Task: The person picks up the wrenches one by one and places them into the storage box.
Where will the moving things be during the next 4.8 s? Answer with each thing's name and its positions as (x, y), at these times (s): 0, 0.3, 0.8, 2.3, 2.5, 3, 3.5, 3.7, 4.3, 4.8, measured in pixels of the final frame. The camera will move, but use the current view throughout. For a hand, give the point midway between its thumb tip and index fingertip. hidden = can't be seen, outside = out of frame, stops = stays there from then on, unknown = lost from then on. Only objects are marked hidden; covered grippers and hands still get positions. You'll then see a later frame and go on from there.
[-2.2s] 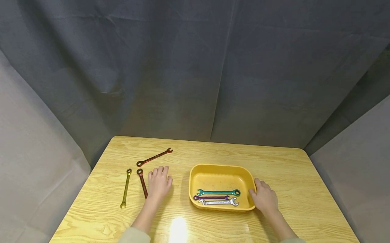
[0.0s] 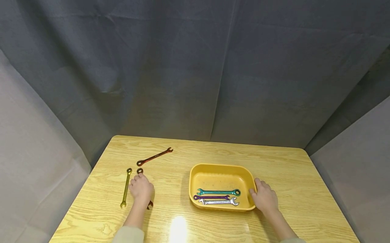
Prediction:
large red wrench: (144, 189) (144, 189) (145, 189) (145, 184) (146, 183) (151, 180) (157, 176) (160, 176) (170, 173) (178, 172)
left hand: (151, 177) (151, 177) (151, 177) (154, 175) (156, 174) (164, 172) (170, 169) (173, 168) (185, 166) (193, 165)

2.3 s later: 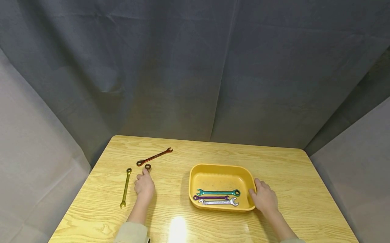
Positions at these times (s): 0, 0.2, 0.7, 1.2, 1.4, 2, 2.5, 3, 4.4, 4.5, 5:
large red wrench: (144, 184) (146, 183) (151, 180) (156, 176) (160, 176) (170, 173) (178, 172) (186, 172) (205, 173) (207, 173) (213, 174)
left hand: (154, 175) (156, 174) (164, 172) (170, 169) (173, 168) (185, 166) (193, 165) (202, 166) (218, 170) (220, 171) (226, 172)

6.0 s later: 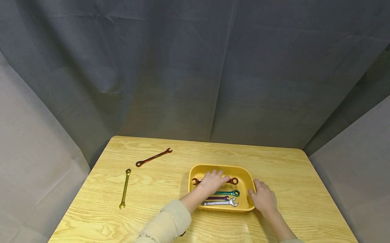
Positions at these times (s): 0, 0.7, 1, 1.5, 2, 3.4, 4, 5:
left hand: (230, 180) (228, 182) (228, 183) (227, 184) (227, 186) (228, 184) (222, 181) (200, 171)

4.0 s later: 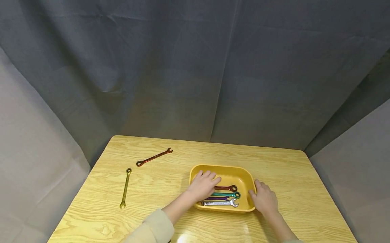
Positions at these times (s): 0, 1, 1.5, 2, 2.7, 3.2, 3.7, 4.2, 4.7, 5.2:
left hand: (222, 181) (201, 171) (189, 169) (177, 170) (160, 171) (150, 173) (143, 174) (138, 177) (136, 178) (135, 180)

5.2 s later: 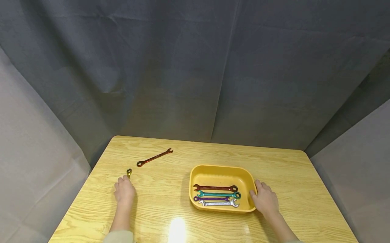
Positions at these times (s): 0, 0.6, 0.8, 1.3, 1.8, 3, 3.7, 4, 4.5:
yellow-gold wrench: (126, 189) (126, 189) (126, 189) (126, 188) (125, 188) (126, 183) (137, 177) (143, 176) (153, 172)
left hand: (135, 180) (134, 182) (134, 182) (134, 182) (134, 182) (138, 175) (150, 169) (155, 167) (164, 166)

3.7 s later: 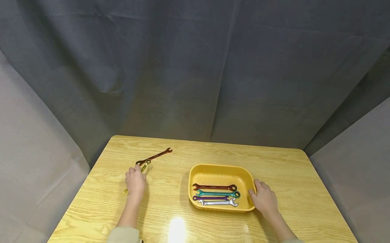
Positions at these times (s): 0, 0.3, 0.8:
yellow-gold wrench: (136, 177) (142, 175) (152, 172)
left hand: (149, 169) (154, 167) (163, 166)

